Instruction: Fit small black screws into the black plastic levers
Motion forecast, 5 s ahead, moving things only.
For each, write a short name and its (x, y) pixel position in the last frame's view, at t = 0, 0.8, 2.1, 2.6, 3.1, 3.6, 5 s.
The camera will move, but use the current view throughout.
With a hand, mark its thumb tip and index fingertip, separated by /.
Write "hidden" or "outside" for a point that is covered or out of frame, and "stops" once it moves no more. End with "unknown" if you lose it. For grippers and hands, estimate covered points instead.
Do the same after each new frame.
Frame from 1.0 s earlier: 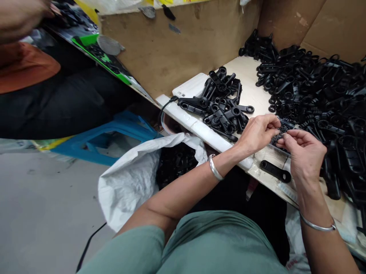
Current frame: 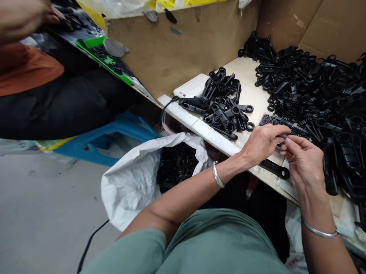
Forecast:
black plastic lever: (275, 169) (275, 169) (275, 169) (281, 175) (281, 175) stops
small black screw: (285, 138) (300, 161) (301, 167) (292, 179) (290, 179) hidden (290, 177)
left hand: (281, 138)/(291, 134) (298, 163)/(297, 151) (292, 169)/(300, 167) (271, 173)/(277, 174) (271, 174)/(276, 175) (271, 173)/(278, 176) (276, 177)/(280, 177)
right hand: (284, 139)/(287, 138) (301, 168)/(301, 164) (299, 169)/(299, 168) (296, 181)/(294, 181) (293, 182)/(290, 183) (288, 182)/(287, 182) (294, 182)/(297, 175)

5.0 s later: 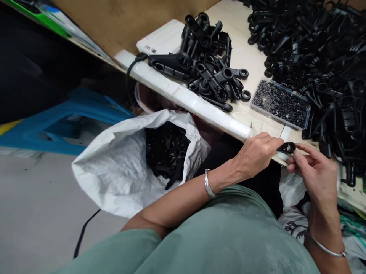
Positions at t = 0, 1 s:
left hand: (275, 148)/(278, 148) (284, 151)/(286, 152)

